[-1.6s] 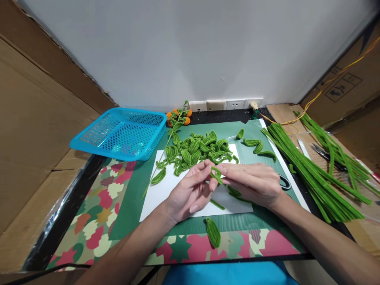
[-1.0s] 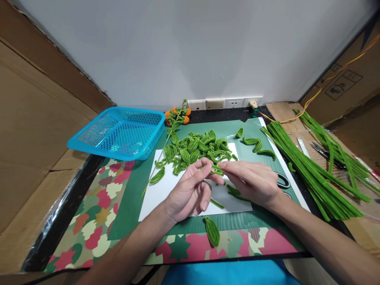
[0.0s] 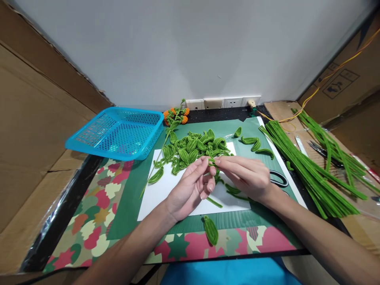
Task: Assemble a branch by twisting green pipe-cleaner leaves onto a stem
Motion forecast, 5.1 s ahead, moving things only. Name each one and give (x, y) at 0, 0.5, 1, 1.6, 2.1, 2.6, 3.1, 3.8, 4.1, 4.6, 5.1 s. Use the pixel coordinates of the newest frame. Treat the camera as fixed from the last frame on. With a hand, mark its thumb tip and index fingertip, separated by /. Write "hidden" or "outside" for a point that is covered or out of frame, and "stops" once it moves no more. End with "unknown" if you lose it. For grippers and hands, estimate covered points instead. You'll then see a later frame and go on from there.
small green pipe-cleaner leaf: (213, 162) (217, 168) (217, 168) (213, 170) (216, 168) (215, 169) (216, 170) (216, 169) (214, 167) (211, 174) (218, 168)
left hand: (211, 159)/(209, 163) (218, 167)/(217, 174) (219, 169)/(220, 170) (214, 166)/(212, 170) (215, 167)/(215, 173) (215, 169)/(216, 175) (216, 174)/(219, 181) (219, 171)/(219, 177) (219, 173)/(217, 176) (203, 184)/(220, 175) (221, 172)/(219, 177)
right hand: (226, 168)/(215, 165) (225, 169)/(217, 169) (221, 166)/(220, 169) (219, 171)/(215, 170) (225, 168)/(219, 169) (221, 171)/(217, 169) (222, 171)/(219, 173) (224, 172)/(220, 175) (223, 172)/(219, 173) (208, 174)/(215, 177) (223, 171)/(220, 174)

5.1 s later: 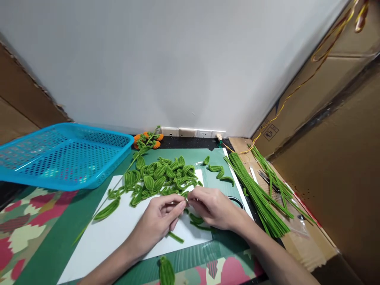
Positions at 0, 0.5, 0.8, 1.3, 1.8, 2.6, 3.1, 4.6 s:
small green pipe-cleaner leaf: (186, 201) (185, 202) (183, 208) (182, 206) (183, 201) stops
left hand: (189, 205)/(187, 211) (187, 207)/(182, 219) (187, 217)/(182, 231) (185, 221)/(173, 243) (178, 213)/(187, 210) (185, 202)/(184, 211) (184, 207)/(189, 203) (187, 212)/(184, 224)
right hand: (190, 204)/(188, 207) (196, 210)/(186, 208) (193, 219)/(187, 218) (186, 222)/(184, 225) (181, 207)/(184, 212) (190, 201)/(192, 210) (189, 200)/(195, 210) (188, 204)/(191, 215)

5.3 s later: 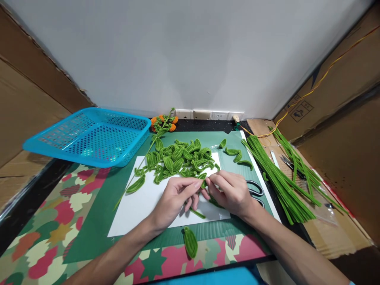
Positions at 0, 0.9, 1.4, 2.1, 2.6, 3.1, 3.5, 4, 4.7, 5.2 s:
left hand: (204, 182)/(208, 196) (205, 184)/(205, 189) (203, 180)/(201, 191) (201, 181)/(201, 188) (203, 181)/(200, 186) (186, 163)/(182, 163) (182, 158)/(177, 163) (185, 160)/(181, 168) (205, 182)/(203, 179) (202, 181)/(198, 189)
right hand: (208, 182)/(210, 190) (208, 183)/(201, 180) (211, 180)/(208, 181) (205, 192)/(205, 190) (205, 187)/(206, 186) (257, 155)/(260, 159) (257, 158)/(258, 161) (255, 158)/(256, 162) (208, 180)/(200, 175) (204, 181)/(209, 185)

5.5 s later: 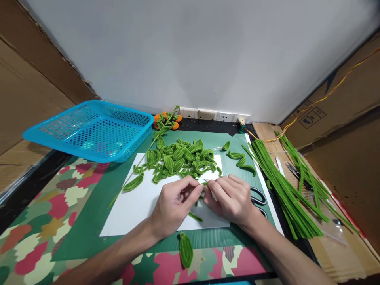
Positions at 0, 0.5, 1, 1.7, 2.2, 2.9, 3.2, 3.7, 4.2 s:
left hand: (201, 187)/(200, 195) (200, 190)/(200, 196) (198, 193)/(201, 197) (201, 191)/(199, 198) (202, 181)/(195, 199) (204, 181)/(194, 196) (203, 180)/(194, 194) (202, 178)/(197, 196) (203, 183)/(197, 197)
right hand: (207, 186)/(210, 192) (204, 193)/(206, 194) (206, 196)/(208, 197) (206, 195)/(206, 193) (203, 195)/(202, 191) (204, 192)/(205, 193) (204, 193)/(205, 193) (204, 191)/(204, 187) (205, 187)/(204, 184)

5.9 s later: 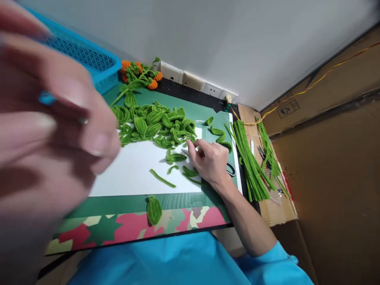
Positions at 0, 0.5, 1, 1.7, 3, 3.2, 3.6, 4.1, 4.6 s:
long green pipe cleaner: hidden hidden hidden hidden (186, 137) (200, 148) (178, 144) (180, 135) (161, 139)
right hand: (189, 142)/(196, 154) (195, 148)/(201, 164) (221, 135)/(221, 141) (236, 138)/(235, 141) (202, 160)/(197, 163) (211, 158)/(202, 167) (195, 149)/(193, 165) (211, 139)/(202, 123) (173, 178)/(181, 134)

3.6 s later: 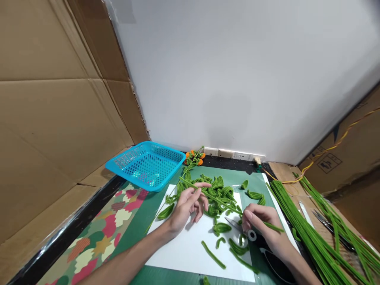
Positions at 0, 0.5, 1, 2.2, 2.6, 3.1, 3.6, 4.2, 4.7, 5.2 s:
long green pipe cleaner: (232, 207) (232, 199) (220, 204) (226, 220) (226, 223) (224, 219) (225, 220) (225, 221) (229, 221) (228, 218)
left hand: (203, 188)/(211, 187) (206, 191)/(214, 210) (216, 217)/(221, 232) (226, 221)/(216, 243) (228, 228)/(220, 238) (228, 218)/(228, 233) (224, 212)/(228, 232) (228, 219)/(226, 240) (228, 220)/(227, 242) (226, 212)/(221, 239)
right hand: (246, 213)/(247, 230) (258, 203)/(246, 186) (232, 242)/(232, 198) (229, 231)/(227, 208) (231, 217)/(226, 217) (234, 212)/(227, 210) (234, 211)/(227, 212) (233, 212)/(225, 213) (233, 212)/(227, 218) (235, 208)/(232, 217)

